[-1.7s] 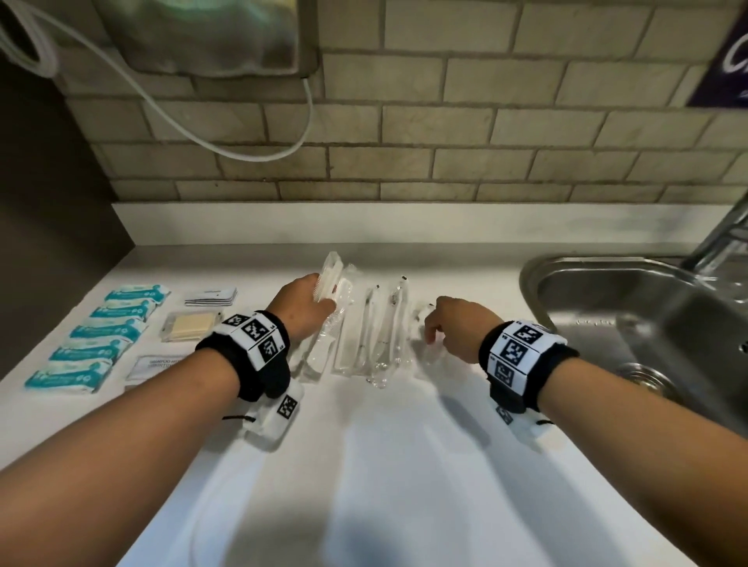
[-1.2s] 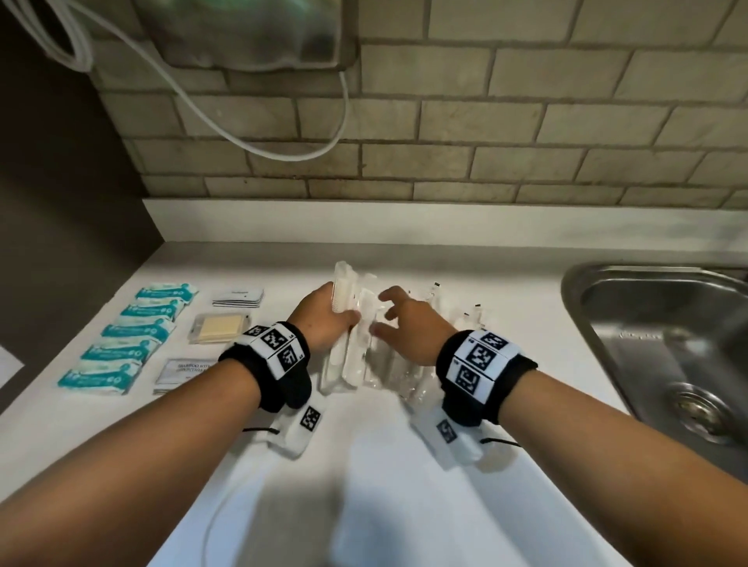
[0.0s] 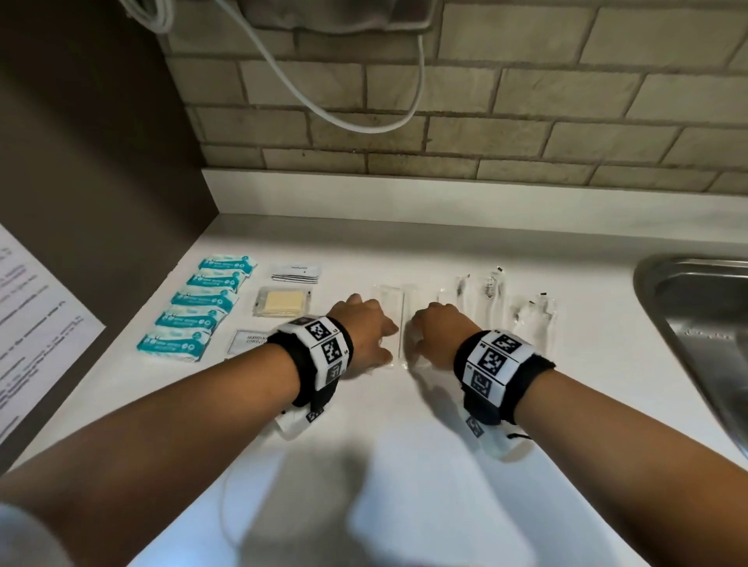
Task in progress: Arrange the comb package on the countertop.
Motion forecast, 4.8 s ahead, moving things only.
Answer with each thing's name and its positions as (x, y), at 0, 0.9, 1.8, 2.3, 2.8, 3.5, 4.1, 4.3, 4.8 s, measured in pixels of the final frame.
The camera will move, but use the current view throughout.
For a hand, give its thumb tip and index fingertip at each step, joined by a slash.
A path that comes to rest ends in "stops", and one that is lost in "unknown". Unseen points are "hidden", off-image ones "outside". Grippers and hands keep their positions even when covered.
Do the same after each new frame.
wrapped white comb: (373, 326) (345, 321) (357, 302) stops
wrapped white comb: (390, 321) (382, 322) (362, 318) (362, 317) hidden hidden hidden hidden hidden
wrapped white comb: hidden (413, 306) (413, 306) (413, 306) (412, 322) (415, 318) (418, 309) stops
wrapped white comb: (414, 327) (434, 309) (434, 309) (434, 309) (435, 320) hidden hidden hidden hidden
left hand: (392, 353)/(392, 331) (342, 353)/(335, 347) (340, 359)/(325, 340) (339, 357)/(324, 341) (410, 343)/(401, 331) (413, 344)/(397, 324) (392, 318)/(395, 301) (406, 324)/(402, 308) (402, 350)/(400, 333)
right hand: (414, 352)/(416, 341) (380, 344)/(383, 337) (365, 350)/(366, 334) (372, 350)/(367, 333) (437, 346)/(436, 321) (426, 347)/(425, 328) (417, 347)/(418, 329) (416, 345)/(416, 333) (423, 338)/(422, 331)

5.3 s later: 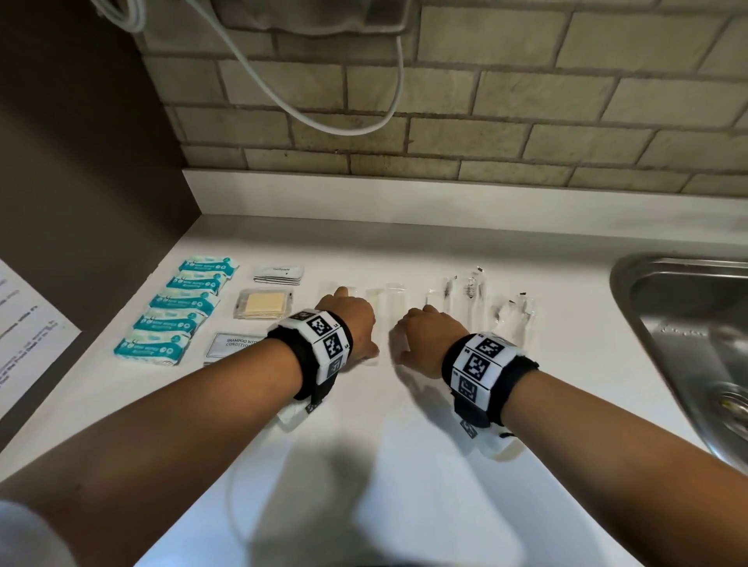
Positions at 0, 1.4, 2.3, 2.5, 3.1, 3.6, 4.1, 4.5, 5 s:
wrapped white comb: (340, 303) (340, 303) (317, 323) (306, 319) (295, 317) (282, 315) (319, 300) stops
wrapped white comb: hidden (370, 297) (312, 315) (303, 311) (295, 311) (293, 313) (353, 307) stops
wrapped white comb: (395, 312) (395, 312) (395, 312) (395, 312) (395, 312) (395, 312) (362, 318) (382, 314) (383, 313)
wrapped white comb: hidden (421, 315) (393, 299) (393, 299) (393, 299) (393, 299) hidden hidden hidden
left hand: (375, 348)/(355, 342) (404, 352)/(395, 333) (321, 345)/(312, 323) (313, 342)/(302, 325) (311, 343)/(299, 326) (311, 344)/(295, 330) (335, 321)/(332, 297) (376, 350)/(361, 331) (368, 349)/(350, 335)
right hand: (399, 344)/(399, 334) (426, 348)/(421, 327) (336, 337)/(343, 320) (330, 337)/(338, 319) (328, 338)/(335, 317) (325, 338)/(334, 316) (370, 326)/(368, 304) (383, 343)/(388, 331) (382, 340)/(385, 327)

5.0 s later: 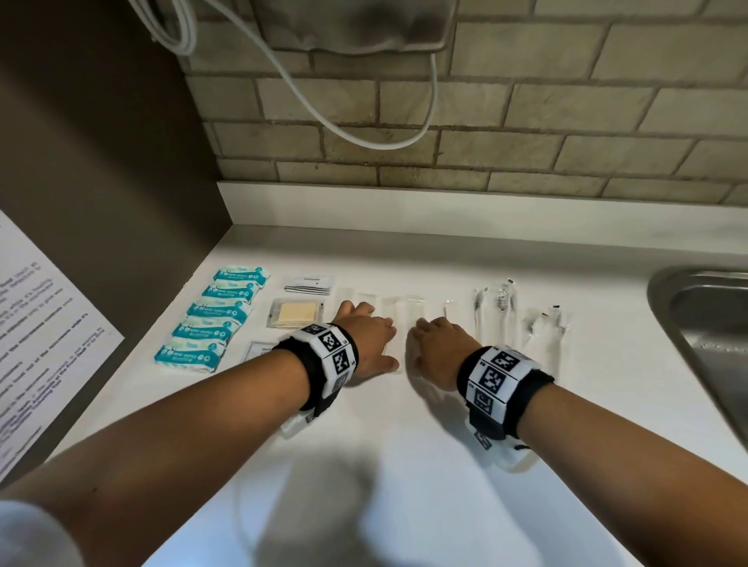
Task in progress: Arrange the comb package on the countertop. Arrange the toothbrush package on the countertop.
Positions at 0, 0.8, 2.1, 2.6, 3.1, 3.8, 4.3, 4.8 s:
left hand: (400, 361)/(381, 346) (433, 366)/(419, 348) (423, 380)/(409, 380) unknown
right hand: (415, 352)/(416, 338) (454, 356)/(455, 344) (468, 325)/(446, 315) unknown

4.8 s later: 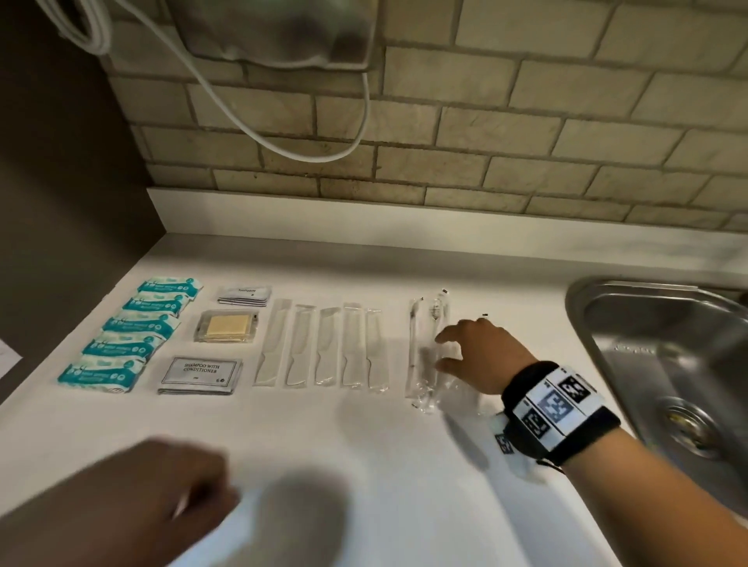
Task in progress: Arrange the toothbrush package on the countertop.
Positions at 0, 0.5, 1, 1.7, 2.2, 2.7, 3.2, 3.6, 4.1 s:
toothbrush in clear wrapper: (414, 346) (432, 339) (444, 338) (464, 337) stops
toothbrush in clear wrapper: (429, 354) (429, 354) (446, 369) (483, 364) (463, 361) (434, 363) hidden hidden hidden
toothbrush in clear wrapper: (442, 333) (442, 333) (474, 346) (498, 371) (473, 364) (440, 359) (422, 361) (416, 355) (411, 358)
toothbrush in clear wrapper: hidden (473, 338) (478, 363) (504, 354) (498, 366) (475, 362) (451, 355) (449, 353) (441, 359)
toothbrush in clear wrapper: hidden (494, 333) (499, 359) (520, 360) (519, 349) (514, 336) stops

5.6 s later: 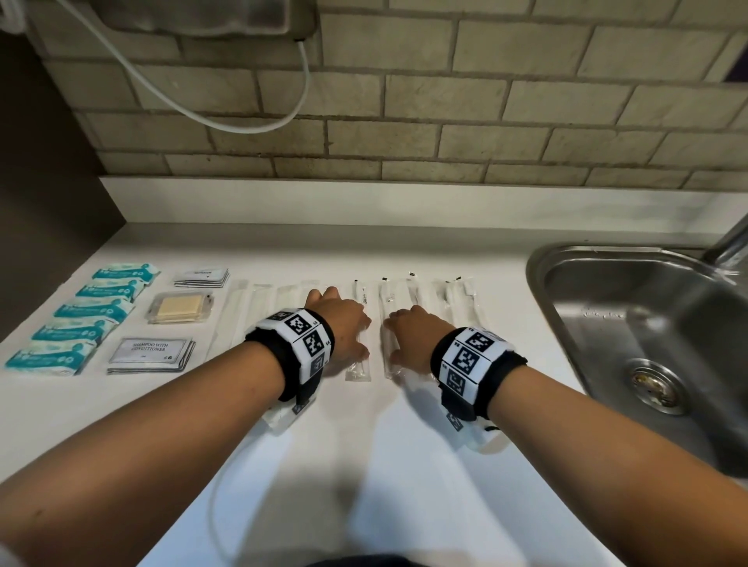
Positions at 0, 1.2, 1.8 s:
toothbrush in clear wrapper: (358, 330) (418, 323) (423, 325)
toothbrush in clear wrapper: (388, 325) (449, 330) (450, 329)
toothbrush in clear wrapper: (460, 304) (467, 313) (472, 325)
left hand: (371, 355)/(363, 336) (437, 358)/(423, 327) (440, 352)/(429, 317)
right hand: (392, 356)/(391, 337) (454, 346)/(449, 324) (481, 323)/(472, 310)

